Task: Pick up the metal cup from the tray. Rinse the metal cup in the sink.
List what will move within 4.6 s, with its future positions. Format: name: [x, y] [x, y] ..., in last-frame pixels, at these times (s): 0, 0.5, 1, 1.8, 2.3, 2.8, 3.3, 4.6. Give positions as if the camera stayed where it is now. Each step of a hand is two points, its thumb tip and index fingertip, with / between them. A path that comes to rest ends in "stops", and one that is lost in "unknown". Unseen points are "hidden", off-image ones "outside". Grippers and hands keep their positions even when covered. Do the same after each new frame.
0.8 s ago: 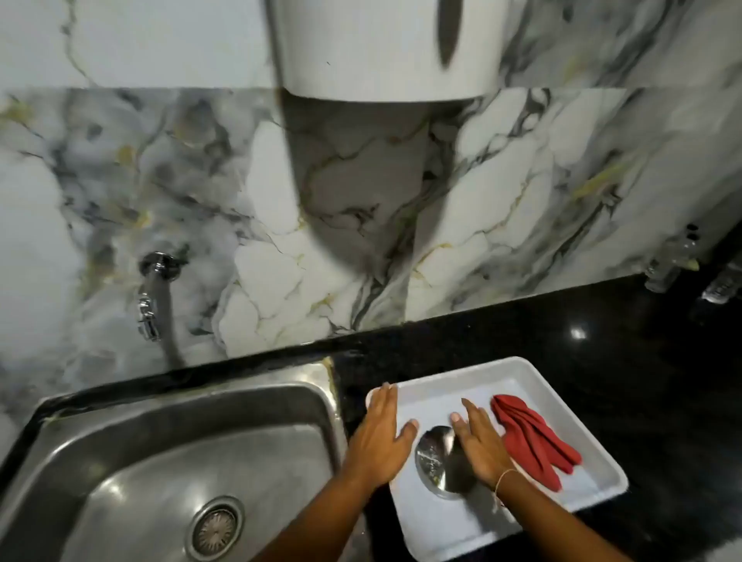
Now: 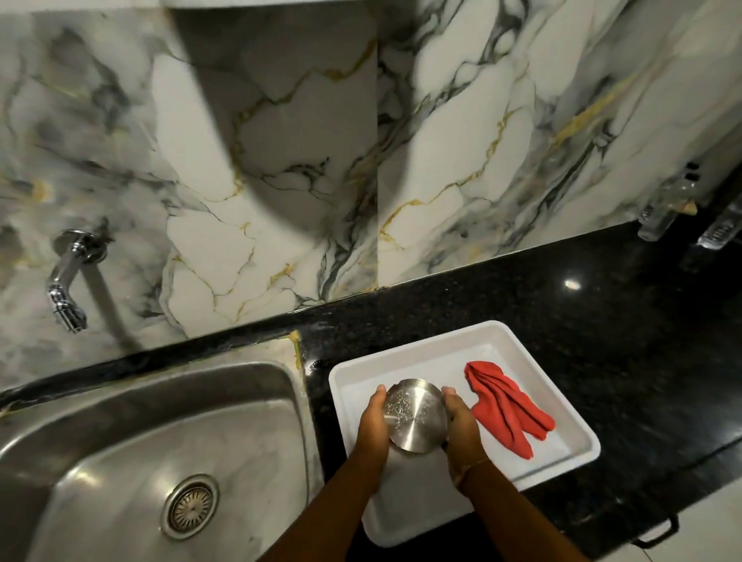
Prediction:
round metal cup: [415, 416] [310, 402] [175, 410] [121, 368] [126, 377] [106, 382] [101, 363] [126, 424]
left hand: [385, 391]/[412, 404] [250, 360]/[287, 372] [99, 368]/[133, 375] [80, 310]/[75, 319] [83, 306]/[73, 313] [83, 309]/[82, 315] [85, 307]/[57, 325] [96, 397]/[80, 385]
right hand: [447, 390]/[426, 393] [347, 368]/[322, 375] [205, 371]/[169, 389] [138, 339]/[117, 354] [136, 346]/[122, 369] [118, 347]/[100, 375] [112, 325]/[94, 346] [163, 380]/[148, 396]

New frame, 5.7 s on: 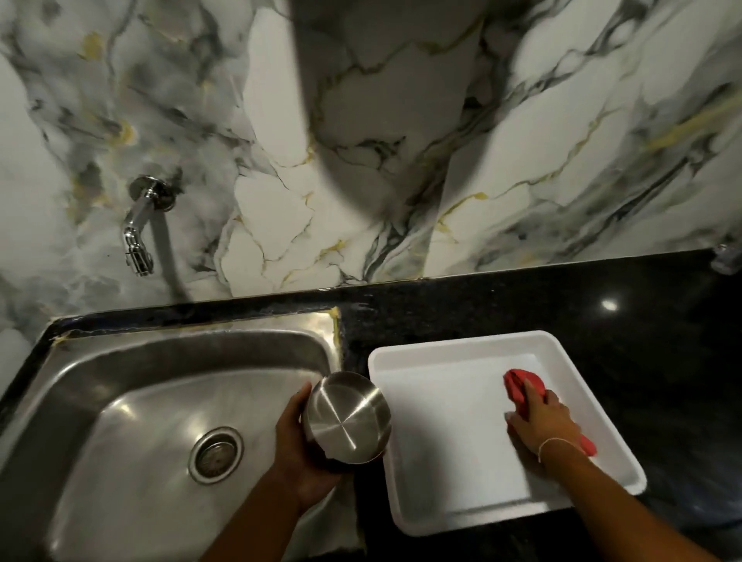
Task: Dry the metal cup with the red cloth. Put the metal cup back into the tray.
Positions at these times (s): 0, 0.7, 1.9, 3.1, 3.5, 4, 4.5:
round metal cup: [347, 419] [354, 435] [329, 427] [327, 405] [353, 387] [406, 430] [440, 434]
red cloth: [538, 401] [391, 453] [360, 497] [383, 500] [367, 518] [548, 410] [566, 427]
left hand: [322, 388]/[363, 391] [348, 394]/[383, 404] [311, 382]/[345, 399] [308, 371]/[330, 386] [321, 370]/[336, 376] [367, 413]/[387, 402] [409, 422]/[411, 420]
right hand: [509, 414]/[530, 384] [373, 419]/[369, 390] [364, 449]/[354, 400] [379, 434]/[380, 392] [367, 478]/[373, 435] [548, 409]/[549, 378] [514, 405]/[500, 400]

